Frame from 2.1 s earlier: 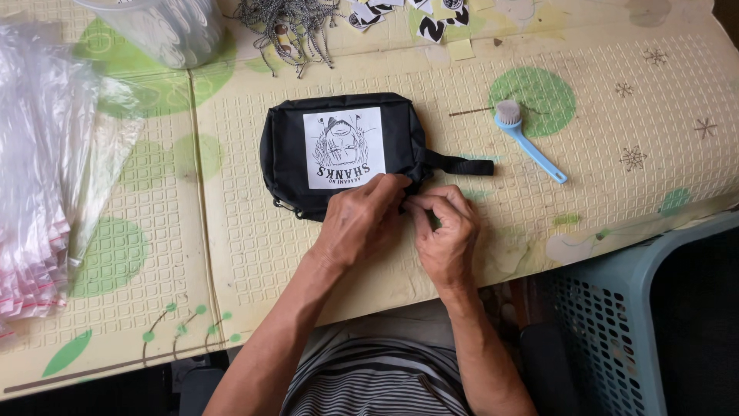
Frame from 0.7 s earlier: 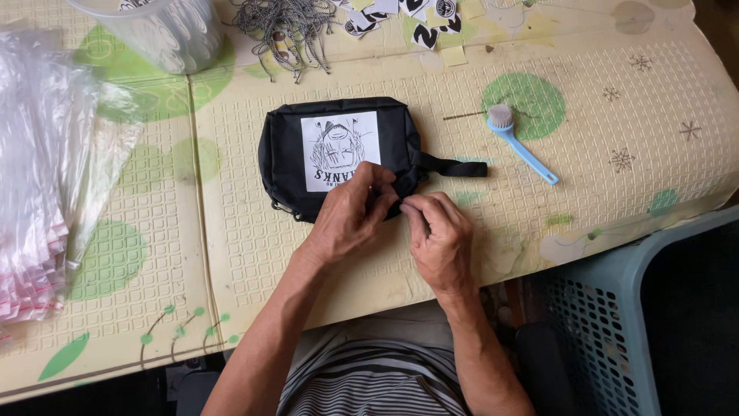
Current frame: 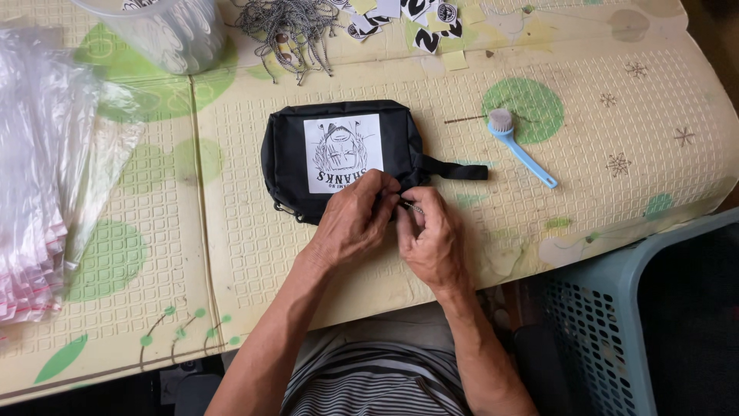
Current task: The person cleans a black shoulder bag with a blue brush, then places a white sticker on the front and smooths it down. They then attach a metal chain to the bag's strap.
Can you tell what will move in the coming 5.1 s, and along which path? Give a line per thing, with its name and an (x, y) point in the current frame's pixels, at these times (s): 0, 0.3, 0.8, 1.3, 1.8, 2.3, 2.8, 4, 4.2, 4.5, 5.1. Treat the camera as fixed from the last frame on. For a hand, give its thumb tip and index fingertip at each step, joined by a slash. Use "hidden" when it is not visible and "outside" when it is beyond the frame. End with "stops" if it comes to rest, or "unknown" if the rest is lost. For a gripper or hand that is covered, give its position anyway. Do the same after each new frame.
thin grey tag string: (409, 207) (399, 197) (393, 194) (395, 198) (397, 200) (400, 198) (392, 193) (405, 200) stops
left hand: (396, 198)/(396, 186) (393, 196)/(392, 188) (381, 188)/(388, 182) (387, 191)/(384, 183) (388, 195)/(383, 189) (388, 195)/(380, 188) (387, 193)/(371, 185) (311, 111)/(302, 100) outside outside outside

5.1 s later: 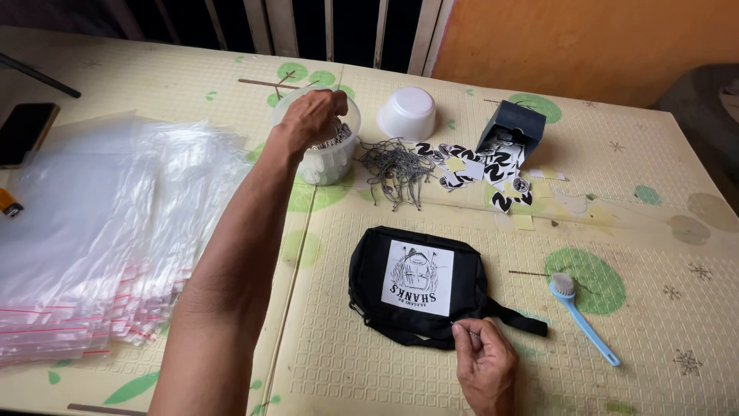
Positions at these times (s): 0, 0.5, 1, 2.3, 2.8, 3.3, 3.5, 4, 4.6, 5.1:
bear-shaped paper hang tag: hidden hidden (331, 93) (460, 308) (463, 313) (446, 317) (449, 321) (464, 326) stops
thin grey tag string: (471, 336) (469, 334) (470, 335) (485, 335) stops
left hand: (323, 114)/(339, 113) (316, 115)/(326, 121) (320, 76)/(308, 67) (454, 309)/(460, 310) (458, 317)/(464, 319) (447, 325)/(444, 328) (451, 330)/(446, 329) (459, 334)/(466, 333) stops
right hand: (459, 327)/(456, 331) (458, 326)/(456, 330) (459, 328)/(458, 332) (474, 324)/(470, 326) (478, 325)/(474, 327) (474, 328)/(470, 329) (474, 327)/(470, 330) (478, 328)/(473, 330) stops

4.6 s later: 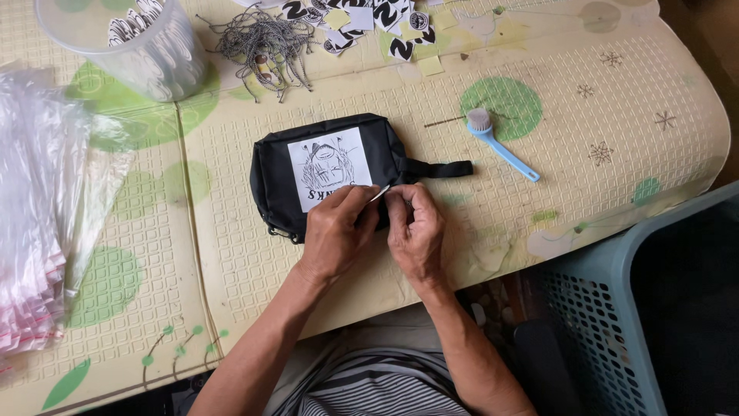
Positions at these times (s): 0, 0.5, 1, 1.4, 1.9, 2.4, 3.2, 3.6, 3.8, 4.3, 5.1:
bear-shaped paper hang tag: (378, 195) (379, 197) (380, 197) (380, 198) (377, 198) (377, 198) (362, 176) (356, 175) (356, 175) (362, 185) (379, 191)
thin grey tag string: (403, 201) (403, 201) (401, 201) (401, 200) (401, 200) (400, 201) (389, 198) (389, 202) (382, 200) (406, 206) (411, 202)
left hand: (372, 201)/(379, 198) (372, 207)/(379, 198) (373, 206)/(378, 197) (371, 207)/(379, 195) (364, 205)/(378, 192) (365, 208)/(378, 190) (377, 196)/(378, 193) (373, 194)/(370, 199) (369, 194)/(368, 201) (354, 197)/(324, 149) (365, 207)/(377, 195)
right hand: (393, 191)/(389, 196) (395, 191)/(389, 198) (394, 192)/(388, 199) (396, 192)/(388, 200) (394, 192)/(386, 198) (391, 196)/(386, 198) (388, 195)/(384, 199) (377, 200)/(379, 195) (377, 201)/(376, 199) (395, 193)/(390, 198) (398, 190)/(396, 196)

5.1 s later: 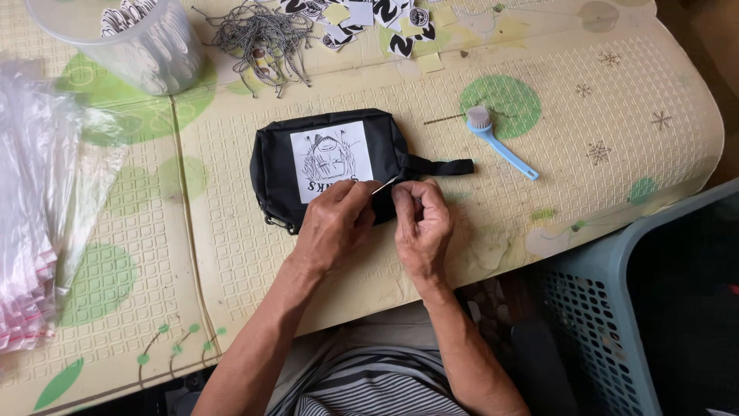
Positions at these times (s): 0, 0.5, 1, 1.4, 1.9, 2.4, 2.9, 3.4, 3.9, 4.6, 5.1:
bear-shaped paper hang tag: (380, 188) (385, 191) (382, 195) (381, 198) (377, 200) (380, 201) (380, 194) (386, 208) (381, 200) stops
thin grey tag string: (412, 200) (412, 199) (410, 198) (408, 200) (401, 197) (397, 194) (403, 202) (405, 201) (405, 205) (409, 206) (409, 221)
left hand: (365, 204)/(377, 192) (367, 211)/(380, 194) (366, 208)/(379, 190) (383, 219)/(382, 192) (377, 196)/(382, 180) (376, 189)/(380, 174) (386, 206)/(389, 202) (402, 231)/(398, 197) (395, 226)/(397, 206) (392, 229)/(393, 207) (394, 211)/(396, 205)
right hand: (399, 187)/(396, 194) (399, 188)/(396, 194) (400, 189)/(394, 193) (397, 190)/(392, 193) (396, 190)/(389, 193) (395, 192)/(389, 193) (395, 204)/(393, 200) (403, 196)/(398, 204) (410, 201)/(404, 209) (409, 216)/(414, 200) (419, 222)/(410, 215)

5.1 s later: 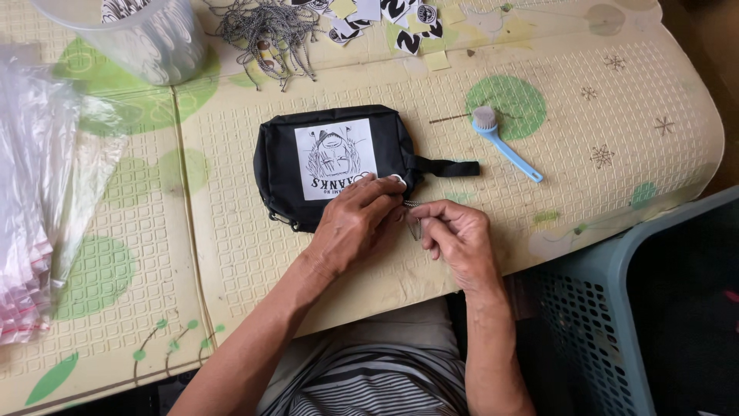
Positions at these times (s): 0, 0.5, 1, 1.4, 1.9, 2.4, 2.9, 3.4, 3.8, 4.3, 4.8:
right hand: (424, 221)/(415, 213) (414, 208)/(414, 205) (415, 208)/(417, 211) (412, 208)/(424, 194) (423, 203)/(412, 187) (411, 197)/(406, 198) (449, 202)/(439, 208) (414, 215)/(416, 209) (405, 217)/(407, 210) (405, 228)/(412, 216) (423, 246)/(414, 248)

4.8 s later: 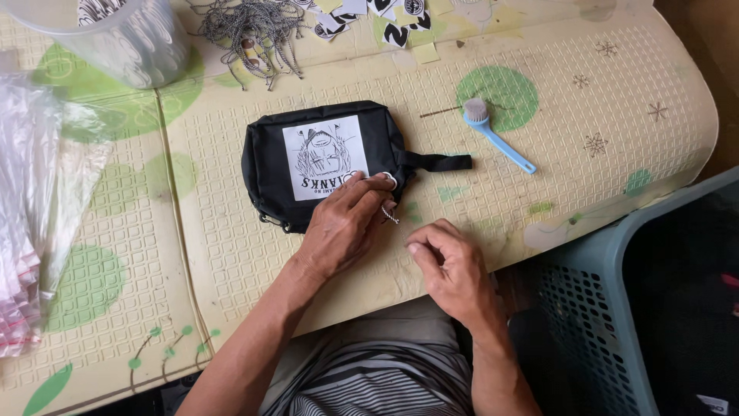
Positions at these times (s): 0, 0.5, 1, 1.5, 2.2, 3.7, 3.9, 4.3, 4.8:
bear-shaped paper hang tag: (380, 190) (380, 191) (380, 202) (381, 197) (384, 200) (387, 206) stops
thin grey tag string: (389, 215) (393, 219) (390, 228) (387, 236) (388, 236) (390, 235) (390, 236) (390, 231) (394, 231)
right hand: (415, 243)/(406, 245) (430, 223)/(423, 234) (392, 248)/(389, 257) (388, 192)/(391, 183) (409, 223)/(388, 231) (404, 217)/(392, 224) (402, 222)/(390, 233) (398, 218)/(397, 223) (394, 218)/(401, 220)

